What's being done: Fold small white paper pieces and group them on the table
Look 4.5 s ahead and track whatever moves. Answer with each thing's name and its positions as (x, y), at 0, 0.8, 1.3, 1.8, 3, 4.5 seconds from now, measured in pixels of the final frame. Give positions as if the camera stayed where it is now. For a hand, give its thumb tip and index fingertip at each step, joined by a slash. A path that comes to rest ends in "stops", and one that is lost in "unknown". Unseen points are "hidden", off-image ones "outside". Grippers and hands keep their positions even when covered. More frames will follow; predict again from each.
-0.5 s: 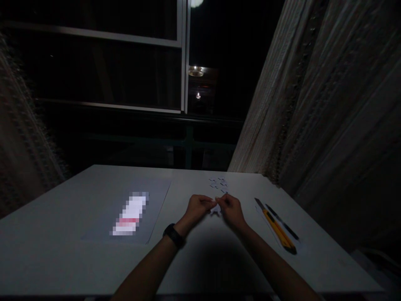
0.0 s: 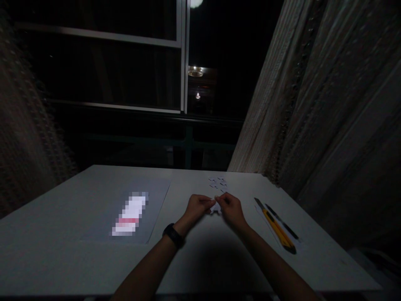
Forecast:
small white folded paper: (216, 207) (210, 197) (211, 199) (212, 199) (213, 196) (214, 201)
left hand: (217, 201)/(215, 206) (208, 193)/(208, 194) (210, 196)/(210, 197) (213, 197)/(210, 197) (211, 195)/(210, 197) (212, 202)/(212, 199)
right hand: (217, 197)/(219, 204) (217, 204)/(216, 188) (213, 205)/(210, 202) (213, 202)/(212, 199) (219, 198)/(219, 189) (215, 203)/(213, 198)

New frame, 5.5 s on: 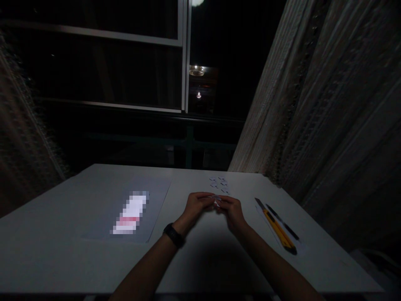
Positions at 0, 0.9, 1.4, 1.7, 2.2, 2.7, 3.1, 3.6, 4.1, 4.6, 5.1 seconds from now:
small white folded paper: (216, 201) (217, 202) (216, 200) (215, 203) (215, 203) (214, 204) (215, 198) (213, 200) (214, 204) (215, 208) (213, 210)
right hand: (217, 203)/(215, 197) (219, 203)/(217, 196) (220, 203)/(218, 198) (217, 203)/(215, 201) (220, 201)/(214, 201) (215, 202)/(215, 199) (218, 200)/(217, 197) (216, 203)/(212, 202) (216, 206)/(214, 210) (215, 206)/(217, 209) (213, 207)/(214, 201)

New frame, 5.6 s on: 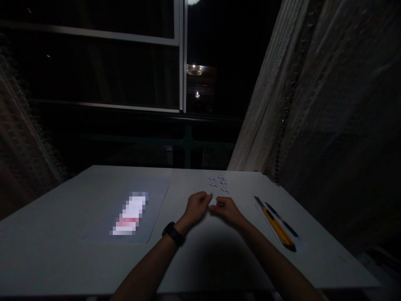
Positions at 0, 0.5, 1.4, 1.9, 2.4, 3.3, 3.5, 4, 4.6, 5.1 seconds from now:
left hand: (212, 196)/(208, 206) (211, 195)/(209, 206) (211, 194)/(211, 207) (214, 198)/(213, 204) (210, 197)/(209, 205) (213, 197)/(210, 203) (212, 196)/(209, 202) (212, 195)/(210, 202) (213, 194)/(214, 201) (213, 196)/(211, 205)
right hand: (210, 208)/(216, 209) (212, 206)/(218, 208) (213, 203)/(216, 203) (214, 200)/(216, 204) (214, 199)/(216, 208) (213, 200)/(215, 208) (213, 199)/(215, 206) (213, 198)/(216, 208) (218, 195)/(215, 207) (217, 196)/(217, 205)

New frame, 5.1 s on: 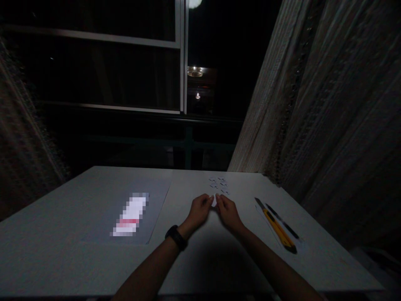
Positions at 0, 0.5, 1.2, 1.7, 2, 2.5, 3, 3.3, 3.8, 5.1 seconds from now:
right hand: (217, 197)/(217, 207) (214, 199)/(217, 209) (213, 200)/(216, 212) (217, 198)/(216, 211) (219, 196)/(216, 208) (218, 199)/(215, 198) stops

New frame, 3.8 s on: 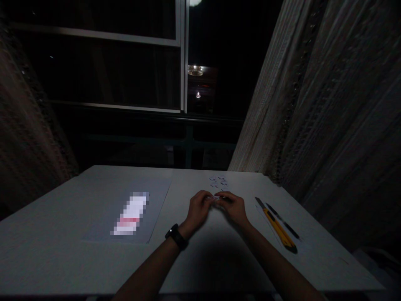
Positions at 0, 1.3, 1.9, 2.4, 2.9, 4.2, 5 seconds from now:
right hand: (216, 201)/(216, 196) (219, 200)/(218, 198) (219, 198)/(219, 197) (219, 198)/(222, 194) (218, 198)/(219, 197) (217, 198)/(219, 195) (217, 197)/(220, 206)

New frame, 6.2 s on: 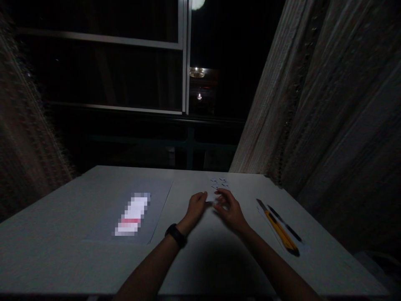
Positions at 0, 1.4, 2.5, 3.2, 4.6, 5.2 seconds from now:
left hand: (208, 192)/(206, 202) (214, 200)/(214, 194) (214, 201)/(215, 194) (215, 202)/(216, 198) stops
right hand: (215, 205)/(217, 191) (219, 202)/(217, 194) (219, 202)/(218, 196) (217, 202)/(217, 198) (217, 203)/(218, 199) (217, 202)/(219, 202)

